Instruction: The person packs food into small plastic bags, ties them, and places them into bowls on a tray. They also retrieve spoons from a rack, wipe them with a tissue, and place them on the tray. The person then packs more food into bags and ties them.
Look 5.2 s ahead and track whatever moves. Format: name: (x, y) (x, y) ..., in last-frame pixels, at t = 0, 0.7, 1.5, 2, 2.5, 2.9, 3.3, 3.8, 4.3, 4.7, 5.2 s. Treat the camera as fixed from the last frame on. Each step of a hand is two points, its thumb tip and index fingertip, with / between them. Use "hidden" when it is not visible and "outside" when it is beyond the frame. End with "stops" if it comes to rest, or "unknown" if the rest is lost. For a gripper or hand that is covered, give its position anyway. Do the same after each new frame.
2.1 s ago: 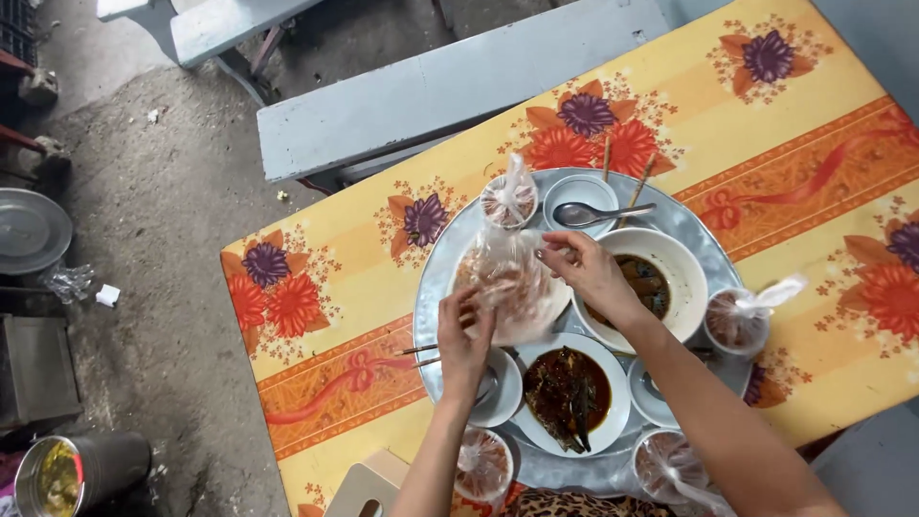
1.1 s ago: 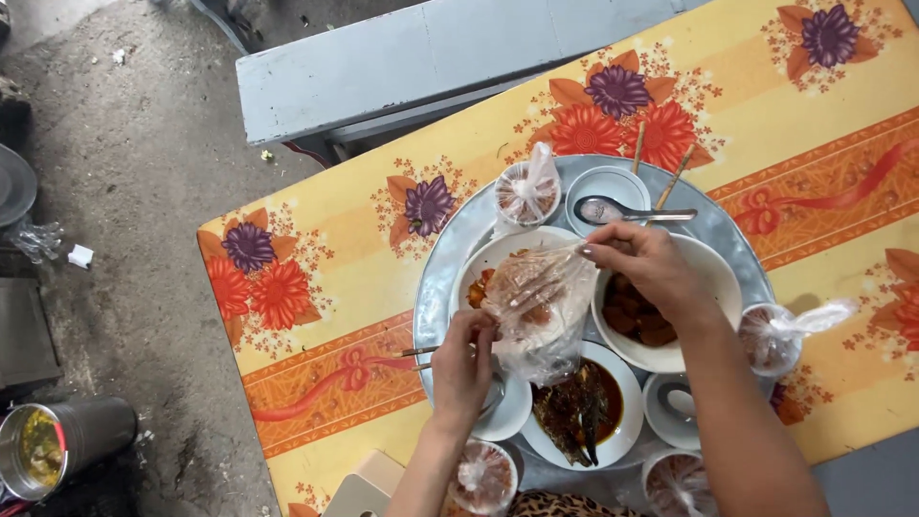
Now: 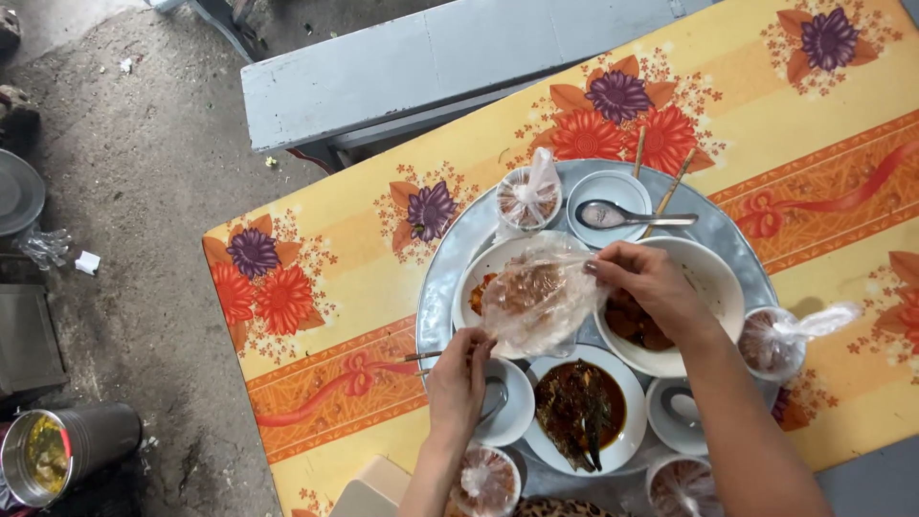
empty food-stained clear plastic bag: (537, 297) (528, 313) (543, 303) (537, 313) (538, 304) (555, 289) (531, 303) (522, 380) outside outside (238, 516)
left hand: (491, 346)/(490, 344) (501, 355)/(497, 352) (501, 357)/(504, 357) (501, 342)/(499, 346) (503, 344)/(499, 342) (521, 365)/(488, 333) (511, 376)/(451, 329) (456, 406)/(425, 363) outside outside outside
right hand: (597, 267)/(597, 275) (585, 287)/(588, 292) (592, 278)/(590, 277) (585, 285)/(586, 280) (590, 282)/(590, 274) (598, 287)/(598, 289) (598, 310)/(593, 300) (551, 421)/(541, 417) outside outside outside

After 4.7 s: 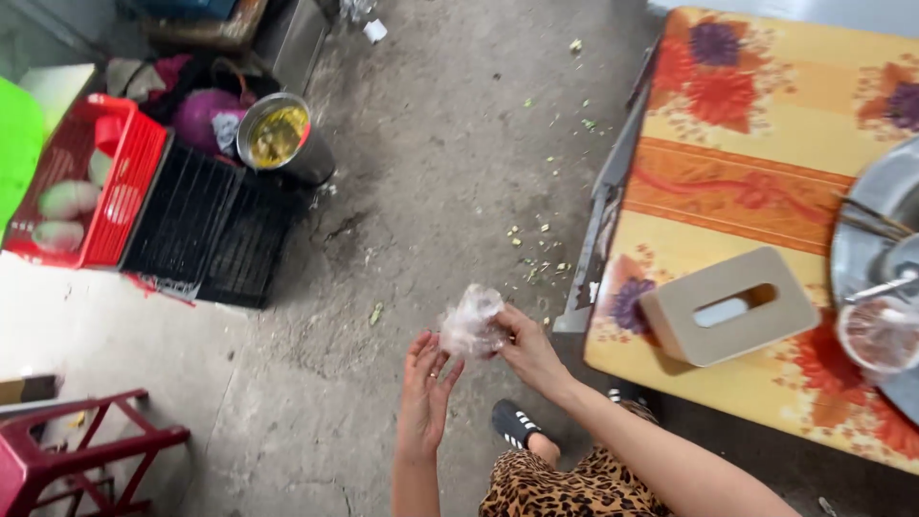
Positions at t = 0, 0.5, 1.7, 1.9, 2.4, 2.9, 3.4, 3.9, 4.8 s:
empty food-stained clear plastic bag: (472, 322) (497, 255) hidden hidden hidden hidden hidden hidden hidden
left hand: (438, 350)/(433, 335) (464, 301)/(463, 299) (168, 298)/(167, 294) (52, 400)/(52, 400) outside outside outside outside outside
right hand: (497, 351)/(478, 335) (505, 287)/(504, 262) (181, 283)/(169, 267) (54, 386)/(30, 379) outside outside outside outside outside

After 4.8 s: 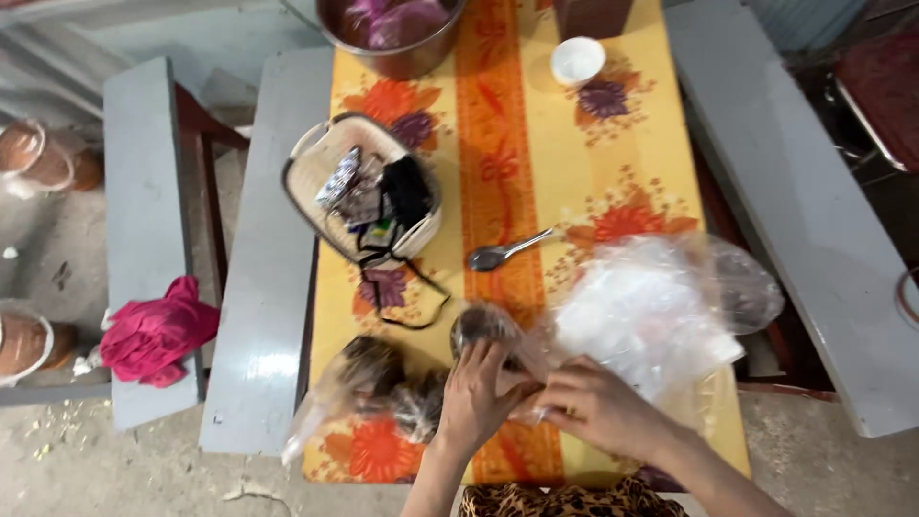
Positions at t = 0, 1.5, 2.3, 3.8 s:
small clear bag of dark food: (482, 333) (548, 412) (512, 343) (520, 346)
left hand: (523, 381)/(512, 342) (557, 389)/(556, 370) (524, 366)/(528, 369) (524, 358)/(532, 359)
right hand: (539, 413)/(537, 409) (591, 351)/(575, 349) (540, 349)/(537, 337) (542, 360)/(528, 335)

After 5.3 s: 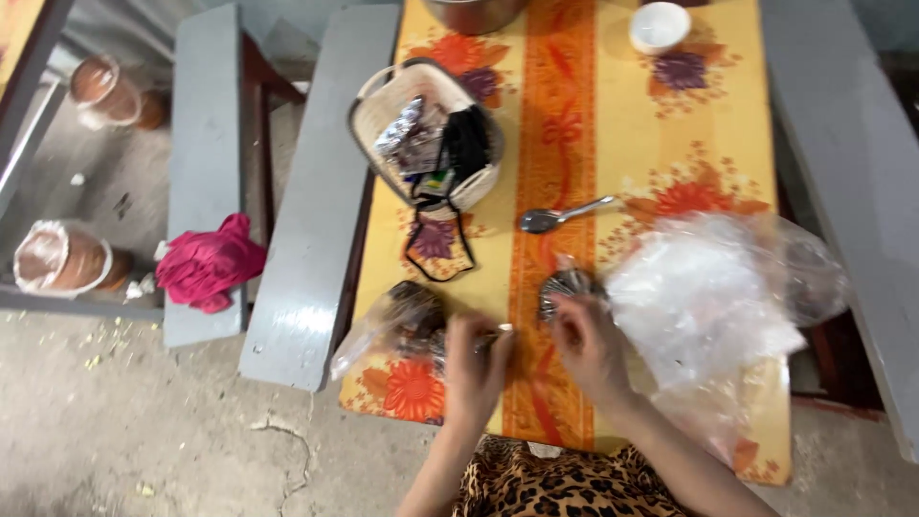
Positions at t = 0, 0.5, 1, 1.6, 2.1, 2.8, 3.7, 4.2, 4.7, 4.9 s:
small clear bag of dark food: (409, 313) (412, 306) (398, 299) (510, 382) (512, 298) (510, 288) (500, 300) (491, 293) (499, 288) (500, 291)
left hand: (511, 338)/(496, 327) (404, 377)/(342, 357) (422, 337)/(353, 307) (503, 360)/(515, 338) (513, 306)/(509, 304) (513, 294)/(510, 281) (490, 278)/(493, 268) (507, 303)/(499, 282) (566, 311)/(571, 286) (670, 366)/(683, 344)
right hand: (552, 327)/(547, 301) (367, 346)/(350, 344) (358, 343)/(350, 339) (587, 312)/(591, 309) (520, 356)/(526, 347) (526, 273)/(520, 259) (505, 291)/(507, 285) (501, 289)/(502, 286) (783, 353)/(788, 344) (732, 335)/(729, 327)

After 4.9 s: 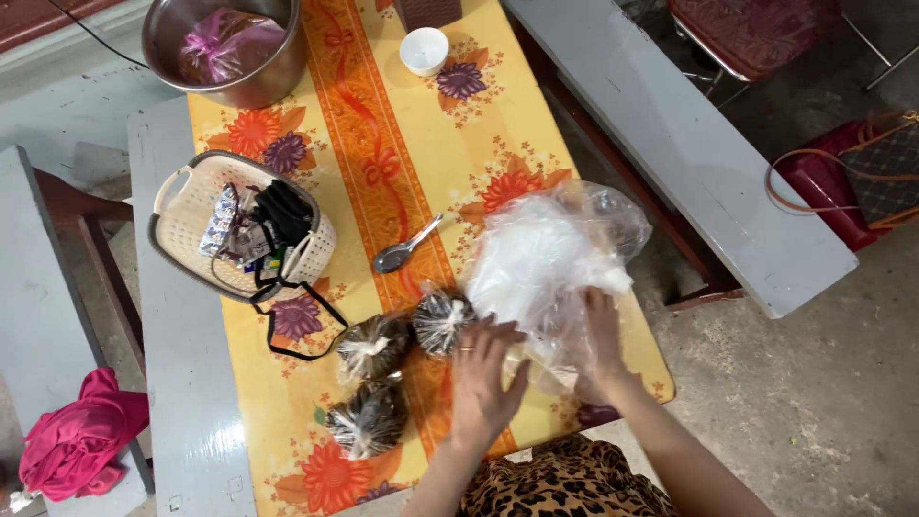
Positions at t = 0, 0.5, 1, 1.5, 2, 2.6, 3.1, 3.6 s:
left hand: (522, 359)/(519, 337) (557, 361)/(548, 343) (517, 361)/(546, 335) (591, 338)/(567, 297) (555, 316)/(544, 319) (550, 326)/(530, 329) (543, 346)/(529, 329) (506, 351)/(494, 350)
right hand: (579, 297)/(580, 289) (573, 347)/(587, 286) (584, 324)/(586, 319) (581, 317)/(582, 290) (592, 329)/(585, 319) (570, 311)/(574, 297) (538, 328)/(541, 307) (582, 316)/(566, 309)

